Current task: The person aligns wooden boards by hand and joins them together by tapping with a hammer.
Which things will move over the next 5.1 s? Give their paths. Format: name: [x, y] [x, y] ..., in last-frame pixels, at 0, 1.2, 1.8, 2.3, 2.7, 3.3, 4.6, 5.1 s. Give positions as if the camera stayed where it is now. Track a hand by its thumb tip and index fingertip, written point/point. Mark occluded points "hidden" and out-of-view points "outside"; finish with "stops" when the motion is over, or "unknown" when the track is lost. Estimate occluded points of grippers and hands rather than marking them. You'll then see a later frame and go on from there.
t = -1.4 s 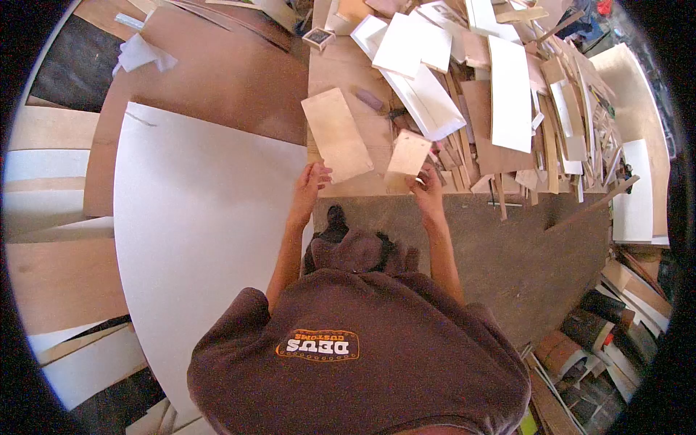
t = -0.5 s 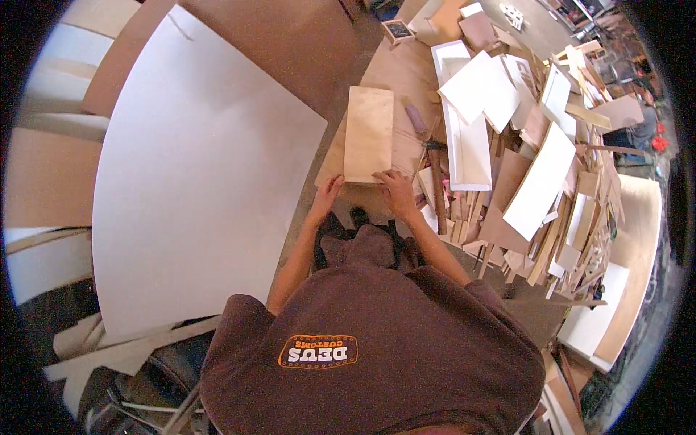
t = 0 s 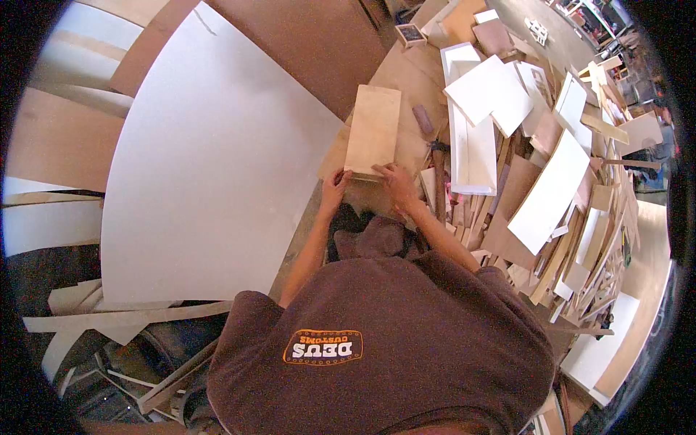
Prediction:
large rectangular plywood board: [373, 128] [412, 131] stops
small plywood board: [368, 176] [373, 164] [422, 112] [426, 113] [416, 115] [415, 121] [404, 131] [384, 136]
left hand: [350, 172]/[348, 167] [355, 163]/[344, 156] [408, 129]/[388, 97] [401, 126]/[382, 105] [392, 133]/[373, 111] [390, 142]/[371, 121] [381, 154]/[364, 128] [371, 150]/[357, 134]
right hand: [381, 179]/[375, 166] [388, 174]/[389, 162] [439, 126]/[445, 105] [443, 123]/[448, 103] [435, 126]/[439, 101] [435, 128]/[439, 107] [426, 138]/[430, 118] [413, 151]/[417, 128]

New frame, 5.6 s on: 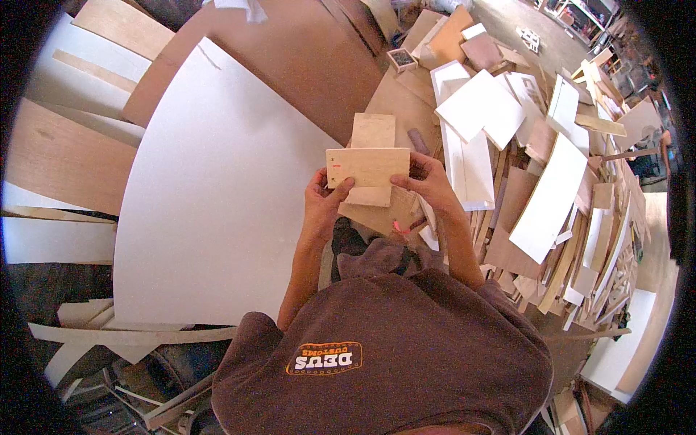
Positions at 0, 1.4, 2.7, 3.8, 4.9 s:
large rectangular plywood board: [373, 135] [373, 135] [373, 135] [366, 159] [364, 159]
small plywood board: [369, 167] [370, 149] [367, 200] stops
left hand: [352, 180]/[343, 169] [354, 169]/[337, 151] [340, 190]/[345, 192] [343, 190]/[345, 192] [345, 191]/[348, 198]
right hand: [393, 180]/[395, 161] [398, 157]/[400, 131] [383, 202]/[383, 190] [389, 202]/[388, 198] [390, 189]/[392, 195]

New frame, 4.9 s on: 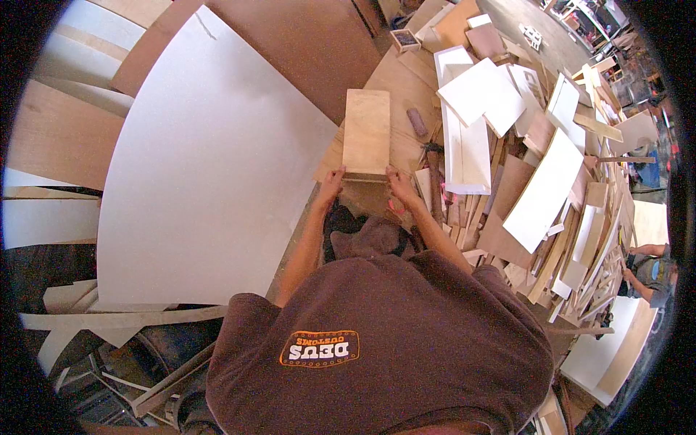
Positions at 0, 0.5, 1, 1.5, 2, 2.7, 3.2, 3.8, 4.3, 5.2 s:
large rectangular plywood board: [367, 132] [366, 134] [363, 135] [363, 135] [364, 134] [366, 132] [376, 123] [380, 125] [379, 127] [385, 122]

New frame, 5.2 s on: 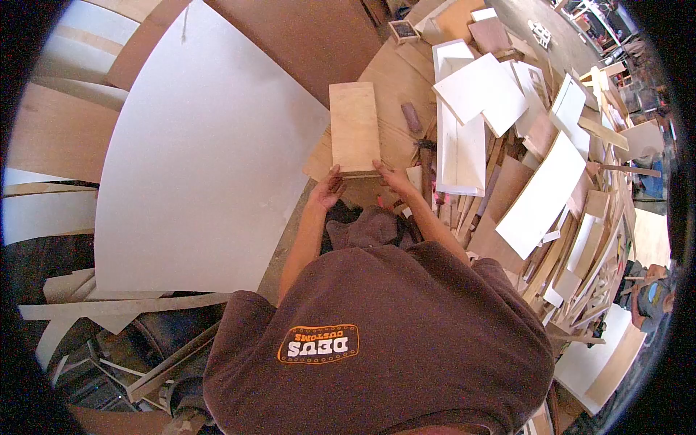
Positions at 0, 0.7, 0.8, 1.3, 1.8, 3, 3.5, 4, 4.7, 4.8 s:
left hand: [335, 166]/[340, 168] [332, 165]/[341, 170] [331, 165]/[340, 170] [332, 166]/[339, 170] [334, 168]/[340, 170] [361, 137]/[356, 137] [371, 151]/[358, 160] [372, 150]/[361, 159] [370, 152]/[361, 157] [369, 153]/[361, 154]
right hand: [374, 161]/[379, 160] [375, 161]/[379, 166] [376, 162]/[379, 167] [374, 164]/[378, 169] [375, 163]/[378, 168] [372, 164]/[377, 171] [372, 166]/[377, 176] [379, 165]/[383, 171] [419, 187]/[434, 163] [418, 182]/[435, 162]

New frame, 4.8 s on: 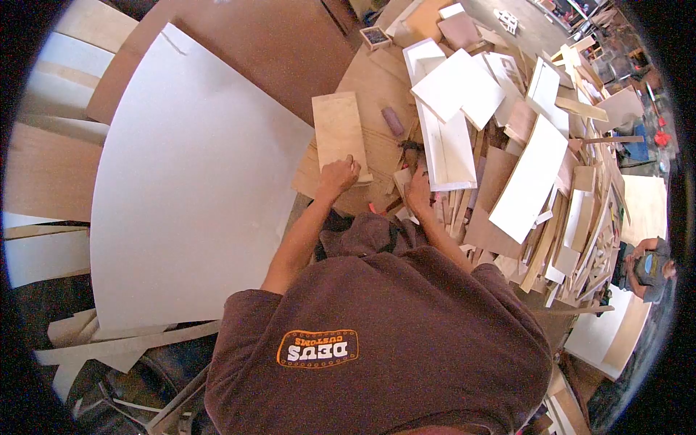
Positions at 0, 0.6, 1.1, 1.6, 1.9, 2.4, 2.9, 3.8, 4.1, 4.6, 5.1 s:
small plywood board: [363, 181] [363, 181] [363, 181] [363, 181] [363, 181] [363, 181] [363, 181] [363, 181] [363, 181] [333, 195] [327, 196]
hammer with wooden handle: [412, 161] [399, 162] [387, 182] [380, 185] [384, 186] [381, 190] [383, 186] [384, 189] [370, 194] stops
left hand: [357, 163]/[349, 164] [355, 162]/[352, 148] [355, 164]/[351, 150] [356, 162]/[351, 150] [355, 164]/[349, 151] [356, 164]/[349, 154] [356, 164]/[348, 158] [352, 160]/[349, 155] [336, 148]/[339, 143] [322, 192]/[321, 182] [322, 185]/[323, 183]
right hand: [407, 185]/[421, 163] [399, 180]/[411, 161] [383, 201]/[394, 186] [379, 201]/[390, 188] [379, 202]/[391, 192] [378, 202]/[391, 193] [377, 204]/[391, 190] [384, 203]/[394, 198] [373, 208]/[385, 202] [372, 206]/[382, 194] [373, 205]/[382, 196]

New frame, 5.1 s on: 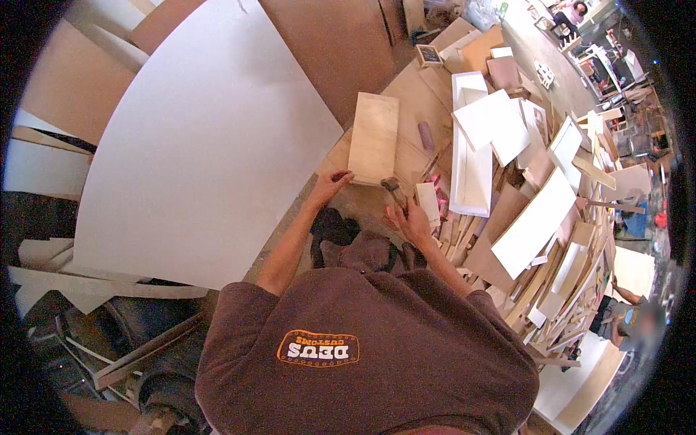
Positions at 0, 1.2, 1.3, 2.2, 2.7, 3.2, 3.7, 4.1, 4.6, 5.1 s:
hammer with wooden handle: [396, 191] [369, 182] [369, 182] [370, 183] [371, 182] [369, 181] stops
left hand: [352, 175]/[350, 174] [346, 185]/[347, 172] [346, 185]/[347, 174] [348, 183]/[350, 168] [347, 183]/[348, 169] [348, 179]/[349, 162] [348, 179]/[348, 160] [347, 188]/[341, 169] [348, 180]/[349, 164] [346, 179]/[347, 166]
right hand: [396, 207]/[405, 201] [371, 197]/[381, 195] [371, 196]/[381, 193] [370, 196]/[380, 191] [371, 196]/[382, 191] [371, 196]/[381, 191] [368, 196]/[378, 191] [367, 195]/[376, 189] [374, 197]/[382, 191] [368, 193]/[378, 188]

